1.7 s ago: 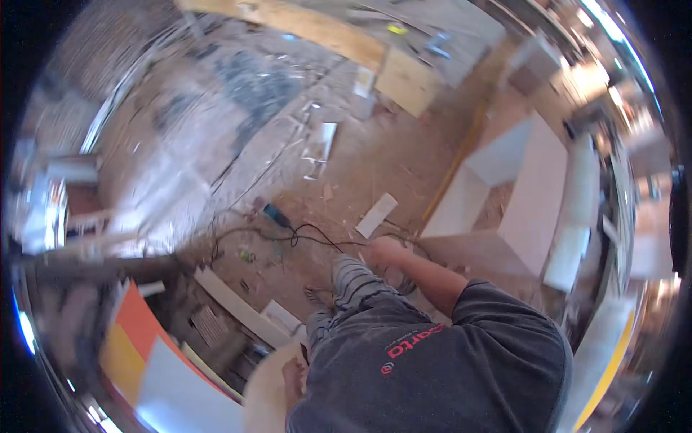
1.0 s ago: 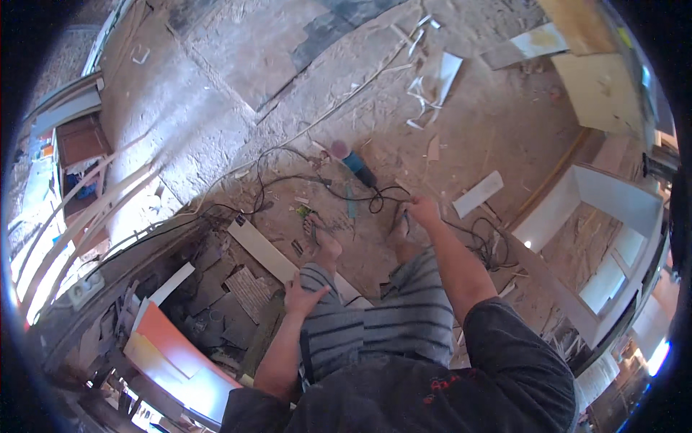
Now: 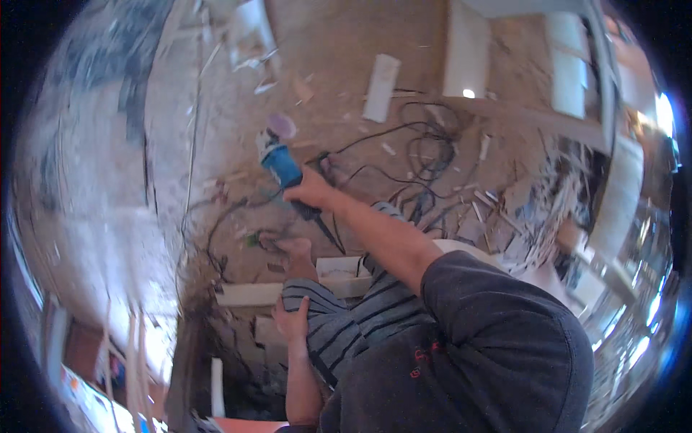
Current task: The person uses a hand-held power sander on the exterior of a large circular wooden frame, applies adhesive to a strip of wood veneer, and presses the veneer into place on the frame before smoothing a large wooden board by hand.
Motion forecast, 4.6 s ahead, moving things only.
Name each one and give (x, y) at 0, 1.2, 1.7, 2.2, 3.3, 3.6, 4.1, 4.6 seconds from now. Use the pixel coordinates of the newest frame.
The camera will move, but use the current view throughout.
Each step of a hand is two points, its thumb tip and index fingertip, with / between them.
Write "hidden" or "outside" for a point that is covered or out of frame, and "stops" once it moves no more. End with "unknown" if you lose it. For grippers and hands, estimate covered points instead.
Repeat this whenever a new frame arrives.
blue angle grinder with sanding disc: (283, 167) (627, 331) (629, 315) (638, 265) (645, 218) (643, 211) (643, 211) (628, 247)
left hand: (307, 300)/(279, 295) (573, 306)/(574, 290) (587, 303)/(584, 295) (603, 255)/(602, 248) (629, 213)/(628, 213) (636, 203)/(633, 205) (638, 195)/(634, 199) (650, 152)/(646, 152)
right hand: (285, 198)/(293, 176) (601, 295)/(599, 281) (608, 296)/(608, 285) (619, 255)/(616, 253) (635, 232)/(634, 221) (640, 224)/(635, 215) (644, 221)/(636, 218) (636, 247)/(627, 247)

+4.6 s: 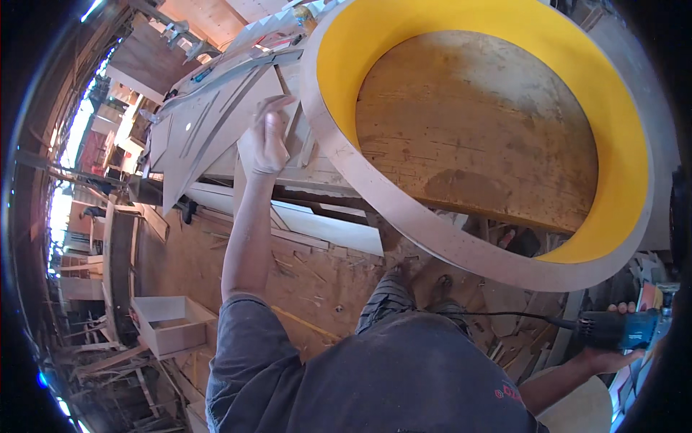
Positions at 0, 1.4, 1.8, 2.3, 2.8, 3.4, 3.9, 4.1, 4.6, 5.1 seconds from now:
blue angle grinder with sanding disc: (633, 329) (607, 365) (604, 372) (600, 377) (603, 369) (495, 228) (269, 261) (254, 256) (202, 183) (265, 113)
left hand: (273, 113)/(293, 103) (311, 100)/(336, 87) (319, 101)/(340, 97) (319, 93)/(334, 106) (321, 88)/(333, 108) (318, 207)/(330, 190) (310, 292)/(310, 261) (288, 280)/(291, 258) (219, 190)/(218, 189) (274, 130)/(265, 128)
right hand: (637, 355)/(640, 303) (605, 388)/(613, 347) (603, 396)/(612, 354) (599, 397)/(609, 362) (601, 394)/(610, 355) (482, 266)/(520, 196) (276, 279)/(268, 256) (264, 273)/(256, 249) (354, 263)/(366, 254) (378, 410)/(377, 414)

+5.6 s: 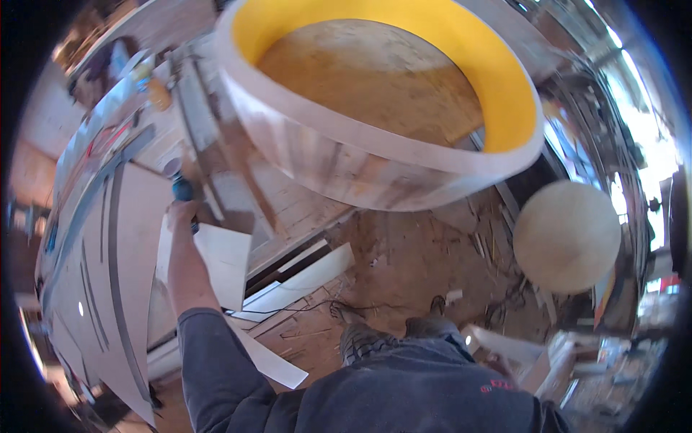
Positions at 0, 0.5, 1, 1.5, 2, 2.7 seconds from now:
blue angle grinder with sanding disc: (182, 189) (179, 212) stops
left hand: (201, 208)/(197, 213) (243, 223)/(204, 223) (389, 270)/(382, 267) (485, 204)/(483, 203) (546, 239)/(543, 237) (558, 275)/(555, 272)
right hand: (488, 358)/(482, 363) (473, 330)/(460, 340) (505, 276)/(503, 276) (541, 291)/(539, 293) (542, 310)/(540, 314) (596, 328)/(594, 330)

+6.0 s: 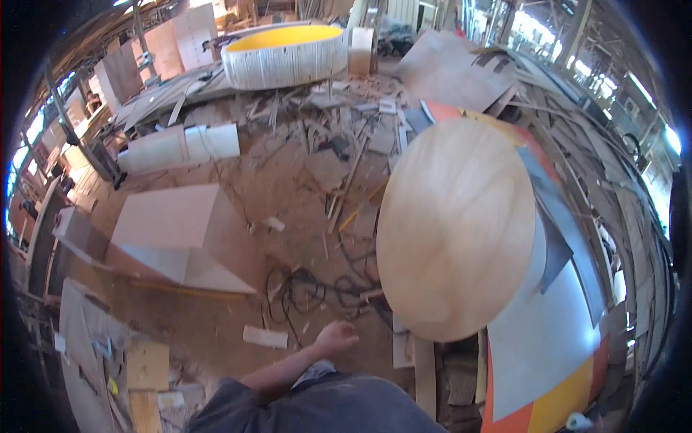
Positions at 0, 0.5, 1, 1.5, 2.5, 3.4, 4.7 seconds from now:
small white glue bottle: hidden (367, 194) (272, 121) (256, 92) (257, 45) (237, 54) (248, 47)
left hand: (358, 337)/(352, 326) (327, 211)/(330, 196) (277, 127)/(276, 127) (254, 95)/(255, 95) (228, 58)/(232, 50) (227, 62)/(231, 56) (223, 54)/(222, 51)
right hand: (598, 423)/(601, 418) (376, 184)/(374, 188) (270, 112)/(269, 113) (253, 93)/(254, 92) (255, 45)/(257, 46) (235, 55)/(238, 53) (247, 47)/(248, 48)

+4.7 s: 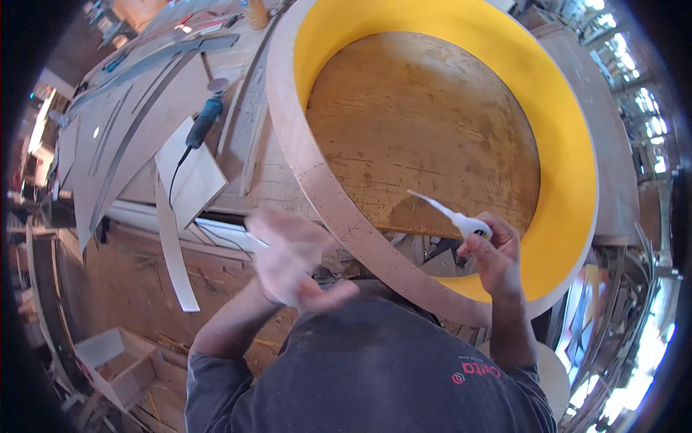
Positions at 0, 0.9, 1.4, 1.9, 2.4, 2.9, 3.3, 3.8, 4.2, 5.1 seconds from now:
small white glue bottle: (469, 225) (442, 208) (432, 217) (416, 216) (428, 221) (421, 222) (419, 223) (420, 227) (422, 231) (416, 224)
left hand: (349, 287)/(321, 230) (364, 177)/(371, 201) (372, 167)/(355, 211) (383, 167)/(398, 140) (382, 171)/(392, 139) (382, 172)/(392, 139) (382, 170)/(392, 138) (383, 174)/(391, 140) (383, 174)/(392, 140) (379, 172)/(389, 134)
right hand: (469, 238)/(467, 228) (439, 216)/(435, 203) (439, 225)/(440, 208) (430, 222)/(432, 204) (440, 231)/(443, 216) (435, 230)/(439, 212) (436, 231)/(439, 213) (437, 233)/(441, 215) (439, 236)/(443, 219) (434, 226)/(436, 208)

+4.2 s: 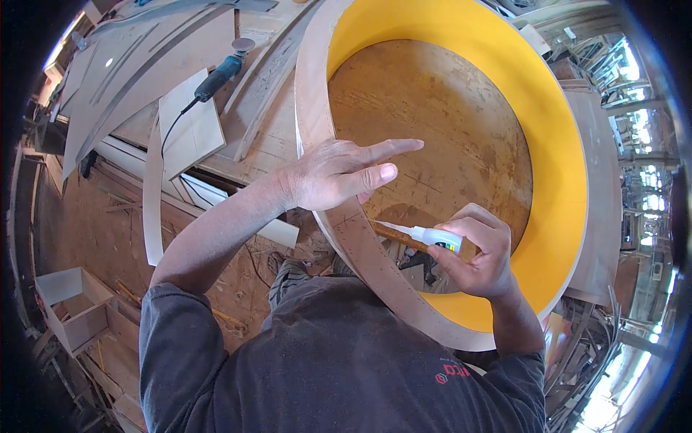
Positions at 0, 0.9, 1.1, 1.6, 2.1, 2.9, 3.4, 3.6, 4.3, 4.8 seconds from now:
small white glue bottle: (436, 237) (431, 228) (431, 228) (432, 226) (436, 232) (468, 188) (398, 165) (400, 171) (431, 174) (431, 174)
left hand: (398, 172)/(410, 143) (396, 169)/(410, 136) (399, 170)/(409, 136) (401, 173)/(412, 136) (400, 173)/(411, 137) (392, 171)/(402, 131) (387, 178)/(395, 131) (390, 179)/(399, 129) (394, 182)/(396, 129) (387, 187)/(391, 128)
right hand: (434, 248)/(442, 232) (432, 237)/(439, 220) (432, 236)/(439, 220) (433, 236)/(439, 221) (434, 244)/(442, 227) (445, 191)/(438, 185) (376, 172)/(384, 170) (378, 178)/(387, 174) (371, 215)/(371, 204) (361, 229)/(355, 216)

